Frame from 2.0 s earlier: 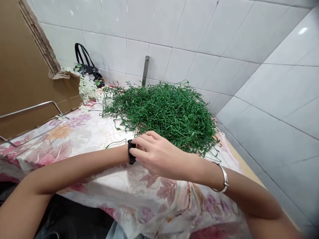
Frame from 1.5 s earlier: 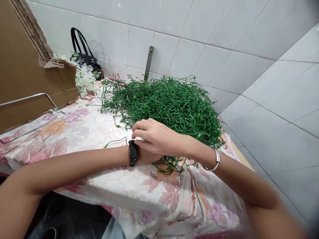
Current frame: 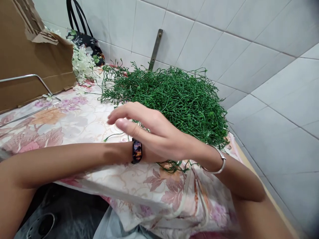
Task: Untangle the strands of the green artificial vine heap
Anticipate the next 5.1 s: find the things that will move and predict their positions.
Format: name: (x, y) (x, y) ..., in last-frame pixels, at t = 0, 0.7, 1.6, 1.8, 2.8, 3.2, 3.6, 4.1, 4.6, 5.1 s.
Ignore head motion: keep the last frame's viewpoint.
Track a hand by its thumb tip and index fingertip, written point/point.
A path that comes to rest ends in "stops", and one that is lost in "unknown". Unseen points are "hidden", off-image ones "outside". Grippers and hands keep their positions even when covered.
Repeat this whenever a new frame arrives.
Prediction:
branched green artificial vine sprig: hidden hidden (225, 94) (237, 66) (181, 123) (170, 143) (142, 166) (138, 136) (154, 115) (155, 118)
right hand: (120, 127)/(107, 127) (143, 137)/(128, 131) (287, 78)/(271, 80) (304, 62)/(269, 78) (209, 123)/(202, 116) (204, 148)/(194, 136) (186, 165)/(200, 167) (160, 129)/(164, 127) (186, 101)/(175, 101) (190, 95)/(192, 78)

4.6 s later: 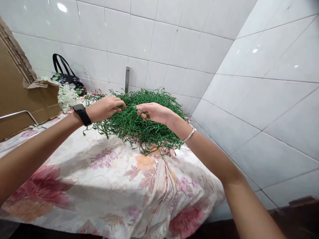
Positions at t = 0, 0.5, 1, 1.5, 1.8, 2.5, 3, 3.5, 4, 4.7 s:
branched green artificial vine sprig: (124, 121) (121, 121) (135, 124) (128, 133) (127, 134) (123, 136) stops
left hand: (124, 109)/(125, 109) (131, 111)/(134, 99) (137, 113)/(140, 109) (141, 135)/(145, 130) (142, 139)/(145, 135) (144, 144)/(146, 140) (146, 146)/(146, 140) (146, 146)/(147, 139) (144, 145)/(147, 141) (145, 145)/(146, 143)
right hand: (138, 108)/(134, 110) (138, 104)/(137, 96) (158, 122)/(156, 118) (164, 136)/(164, 130) (159, 141)/(154, 139) (149, 143)/(146, 138) (151, 144)/(148, 140) (150, 146)/(148, 142) (150, 146)/(147, 142) (153, 145)/(147, 143)

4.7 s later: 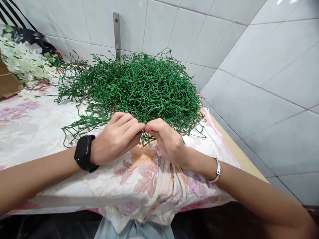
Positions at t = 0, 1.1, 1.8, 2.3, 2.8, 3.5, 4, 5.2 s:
branched green artificial vine sprig: (110, 122) (112, 119) (125, 123) (123, 127) (122, 126) (121, 123) (121, 123) (124, 122)
left hand: (142, 133)/(144, 131) (144, 144)/(145, 147) (139, 127)/(142, 121) (142, 135)/(146, 118) (143, 141)/(147, 128) (141, 132)/(144, 130) (142, 132)/(146, 131) (144, 138)/(145, 137)
right hand: (154, 134)/(145, 131) (152, 132)/(160, 146) (161, 116)/(158, 123) (147, 135)/(146, 131) (145, 141)/(146, 137) (151, 134)/(152, 137) (149, 139)/(152, 139) (152, 136)/(147, 136)

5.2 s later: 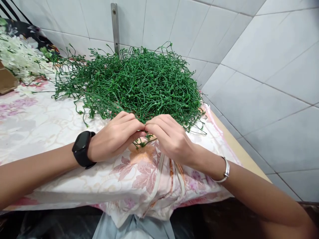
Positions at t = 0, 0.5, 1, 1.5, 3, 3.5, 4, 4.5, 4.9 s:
branched green artificial vine sprig: (122, 118) (122, 119) (124, 125) (124, 125) (125, 117) (125, 117) (125, 117) stops
left hand: (143, 134)/(143, 134) (140, 139)/(141, 142) (143, 159)/(146, 161) (143, 151)/(145, 162) (141, 127)/(156, 116) (141, 130)/(159, 119) (144, 129)/(146, 120) (140, 127)/(142, 125) (143, 136)/(144, 135)
right hand: (151, 132)/(146, 133) (148, 141)/(150, 143) (148, 145)/(156, 161) (150, 138)/(165, 154) (151, 124)/(156, 119) (149, 128)/(146, 120) (150, 127)/(145, 122) (147, 129)/(146, 127) (149, 128)/(144, 132)

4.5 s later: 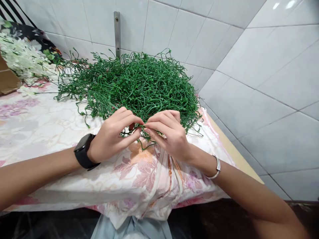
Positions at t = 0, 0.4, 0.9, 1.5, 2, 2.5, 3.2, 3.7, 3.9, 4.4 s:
branched green artificial vine sprig: (126, 118) (125, 118) (125, 119) (124, 125) (125, 127) (126, 128) (128, 126) (138, 124) (137, 126) (134, 126)
left hand: (141, 129)/(143, 126) (144, 137)/(145, 135) (144, 134)/(148, 131) (147, 152)/(152, 156) (148, 153)/(151, 163) (149, 155)/(154, 164) (144, 146)/(151, 155) (139, 119)/(139, 111) (142, 127)/(143, 112) (143, 140)/(149, 117)
right hand: (147, 130)/(146, 128) (150, 129)/(145, 133) (152, 130)/(147, 133) (155, 140)/(166, 149) (154, 141)/(167, 152) (156, 137)/(167, 150) (168, 122)/(178, 140) (179, 100)/(168, 107) (161, 112)/(157, 103) (147, 136)/(149, 134)

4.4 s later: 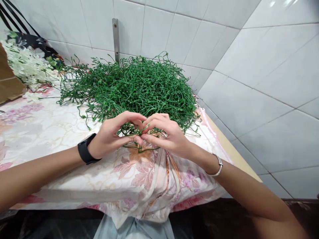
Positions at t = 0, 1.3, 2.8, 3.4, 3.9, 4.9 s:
branched green artificial vine sprig: (132, 127) (133, 127) (130, 137) (131, 137) (129, 140) (139, 137)
left hand: (140, 140)/(145, 118) (138, 131)/(143, 124) (144, 153)/(146, 160) (145, 154)/(140, 163) (145, 156)/(141, 166) (140, 132)/(144, 118)
right hand: (144, 137)/(146, 135) (149, 129)/(151, 132) (154, 151)/(154, 154) (155, 153)/(155, 159) (158, 156)/(158, 163) (168, 110)/(166, 99)

